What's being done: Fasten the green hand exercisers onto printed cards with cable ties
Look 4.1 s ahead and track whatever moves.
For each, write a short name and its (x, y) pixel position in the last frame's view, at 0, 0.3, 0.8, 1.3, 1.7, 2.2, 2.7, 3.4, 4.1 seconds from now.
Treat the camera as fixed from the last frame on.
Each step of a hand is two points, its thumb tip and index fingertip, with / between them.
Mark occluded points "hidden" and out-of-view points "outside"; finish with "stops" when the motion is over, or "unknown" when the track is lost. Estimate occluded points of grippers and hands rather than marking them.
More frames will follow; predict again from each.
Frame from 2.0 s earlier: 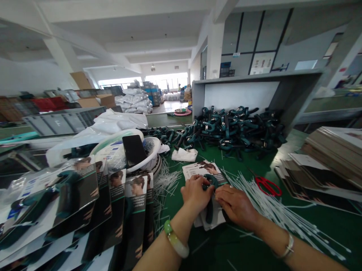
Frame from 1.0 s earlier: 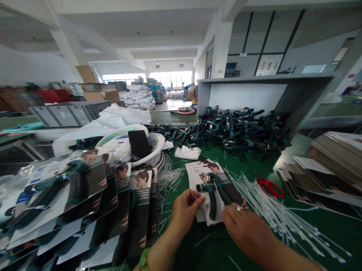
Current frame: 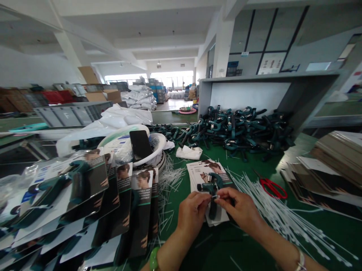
green hand exerciser: (214, 190) (214, 190) (214, 190) (214, 187) (214, 187) (215, 187) (222, 190) stops
printed card: (213, 188) (213, 188) (213, 188) (213, 188) (213, 188) (220, 189) (229, 192) (225, 194) (225, 197)
red scissors: (271, 187) (271, 187) (271, 187) (271, 187) (271, 187) (271, 187) (271, 187) (268, 185) (249, 195)
white cable tie: (213, 196) (214, 197) (214, 199) (216, 200) (218, 192) (207, 195) (211, 196) (204, 194) (208, 191)
left hand: (207, 199)/(212, 198) (207, 200)/(213, 200) (208, 200)/(214, 200) (213, 202)/(216, 202) (212, 201)/(215, 200) (202, 198)/(201, 198) (211, 195)/(204, 193) (206, 196)/(200, 194) (214, 192)/(214, 195)
right hand: (217, 198)/(216, 196) (216, 199)/(216, 197) (216, 202)/(215, 199) (216, 204)/(212, 197) (224, 193)/(221, 197) (216, 197)/(214, 204) (219, 207)/(216, 213) (263, 181)/(262, 181) (259, 199)/(244, 185)

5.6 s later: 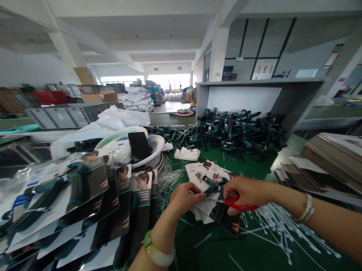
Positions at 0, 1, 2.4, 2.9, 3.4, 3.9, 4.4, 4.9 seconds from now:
green hand exerciser: (217, 189) (214, 188) hidden (70, 168) stops
printed card: (222, 198) (222, 198) hidden (75, 175) stops
red scissors: (233, 203) (226, 196) (278, 187) stops
printed card: hidden hidden (212, 190) (210, 190) (207, 186) (217, 192) (224, 195) (216, 189)
white cable tie: hidden hidden hidden (247, 179) (253, 168) (223, 204) (222, 222) (235, 179)
right hand: (232, 215)/(228, 203) (226, 210)/(221, 200) unknown

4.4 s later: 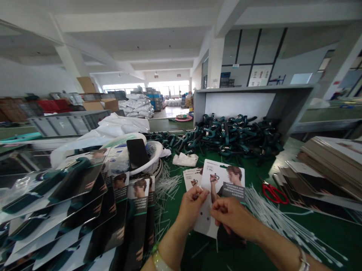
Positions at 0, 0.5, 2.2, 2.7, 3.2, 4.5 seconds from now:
printed card: (222, 202) (214, 196) (205, 193) (219, 205) (209, 202) (176, 197)
white cable tie: (217, 230) (229, 185) (218, 191) (222, 215) hidden (185, 191)
left hand: (209, 192)/(205, 197) (203, 189)/(191, 178) (208, 192)/(205, 188) (210, 205)/(210, 197) (199, 195)/(204, 198) (188, 195)/(189, 194)
right hand: (209, 211)/(212, 216) (221, 191)/(224, 198) (217, 192)/(219, 194) unknown

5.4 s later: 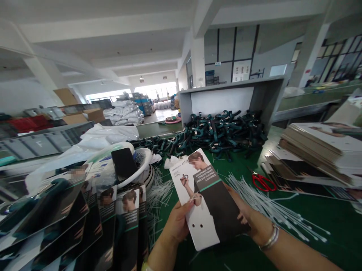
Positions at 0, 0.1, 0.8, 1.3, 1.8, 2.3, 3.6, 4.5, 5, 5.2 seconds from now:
printed card: (208, 199) (208, 199) (202, 200) (192, 200) (198, 199) (200, 199) (201, 197) (201, 197) (208, 202) (208, 199)
white cable tie: (195, 198) (195, 198) (195, 193) (186, 195) (190, 194) (192, 194) (197, 180) (202, 178) (208, 181) (210, 180)
white cable tie: hidden hidden hidden hidden hidden (241, 174) (208, 190) (211, 201) (206, 210) (207, 190)
left hand: (193, 200)/(195, 204) (195, 199)/(197, 200) (194, 194)/(194, 197) (187, 201)/(180, 183) (188, 203)/(185, 188) (191, 201)/(185, 187) (189, 197)/(188, 193) (192, 203)/(197, 200) (198, 207)/(196, 207) (199, 200)/(197, 203)

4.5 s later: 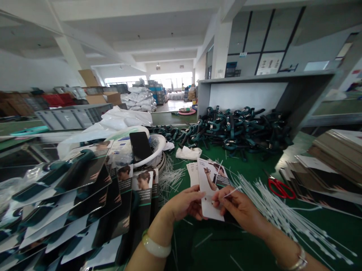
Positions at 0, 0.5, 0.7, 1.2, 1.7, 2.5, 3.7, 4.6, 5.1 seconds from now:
printed card: (215, 190) (221, 196) (222, 193) (228, 186) (228, 182) (216, 190) (206, 162) (216, 178) (216, 178)
green hand exerciser: hidden hidden hidden hidden hidden hidden hidden (230, 124) (238, 144)
white cable tie: (218, 172) (225, 176) (229, 175) hidden hidden (219, 170) (204, 150) hidden hidden
white cable tie: (227, 195) (220, 204) (224, 184) (217, 179) (226, 187) (210, 195) hidden hidden hidden
printed card: hidden hidden hidden (202, 194) (202, 194) (202, 194) (213, 196) (223, 209) (223, 209)
left hand: (207, 194)/(210, 192) (212, 199)/(208, 198) (216, 192)/(211, 194) (214, 175)/(215, 181) (227, 175)/(225, 183) (212, 198)/(212, 197) (193, 180)/(189, 174) (197, 198)/(194, 184) (208, 196)/(209, 185)
right hand: (220, 198)/(217, 201) (235, 230)/(227, 211) (226, 223)/(223, 206) (236, 198)/(231, 184) (240, 199)/(237, 186) (224, 214)/(217, 204) (223, 176)/(218, 162) (227, 130)/(234, 122) (238, 141)/(235, 141)

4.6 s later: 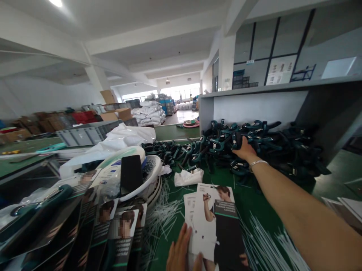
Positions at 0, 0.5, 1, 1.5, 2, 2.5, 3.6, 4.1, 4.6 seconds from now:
green hand exerciser: (236, 143) (245, 178) (246, 231) (254, 227) (214, 226) (215, 232) (214, 237) (213, 237) (215, 230)
white cable tie: hidden hidden hidden hidden hidden (214, 208) (218, 226) (217, 223) (219, 219)
left hand: (192, 254)/(190, 229) (205, 257)/(207, 238) outside/(207, 265) outside (192, 259)/(194, 267) (214, 205)/(215, 198) (215, 222)/(221, 224) (215, 227)/(220, 219) (216, 222)/(219, 219)
right hand: (233, 151)/(241, 140) (244, 174)/(242, 173) (248, 223)/(262, 189) (266, 200)/(272, 209) (229, 220)/(228, 221) (231, 248)/(220, 228) (218, 230)/(221, 239) (216, 228)/(222, 237) (218, 226)/(217, 221)

